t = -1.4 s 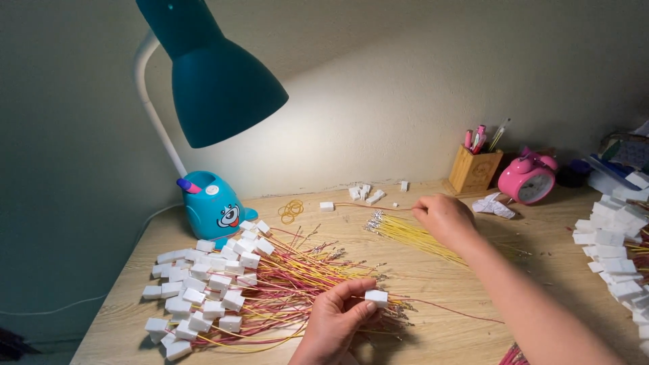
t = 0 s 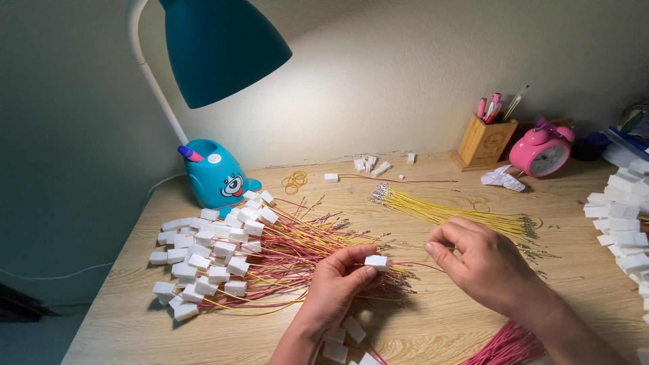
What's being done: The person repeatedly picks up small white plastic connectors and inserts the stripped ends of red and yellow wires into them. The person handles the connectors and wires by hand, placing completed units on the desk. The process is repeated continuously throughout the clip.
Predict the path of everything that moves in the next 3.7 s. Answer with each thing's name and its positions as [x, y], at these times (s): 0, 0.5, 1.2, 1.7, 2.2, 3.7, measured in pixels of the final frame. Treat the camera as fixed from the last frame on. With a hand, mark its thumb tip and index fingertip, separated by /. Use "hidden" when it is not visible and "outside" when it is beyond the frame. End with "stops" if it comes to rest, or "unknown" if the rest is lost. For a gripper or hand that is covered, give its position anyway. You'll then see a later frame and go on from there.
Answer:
single yellow wire: [418, 245] [414, 260] [406, 267] [409, 269] [409, 269] [422, 271]
right hand: [430, 247]/[436, 253] [422, 262]/[426, 267] [410, 271]/[419, 278] [416, 271]/[425, 277] [417, 273]/[426, 276] [405, 274]/[413, 276]

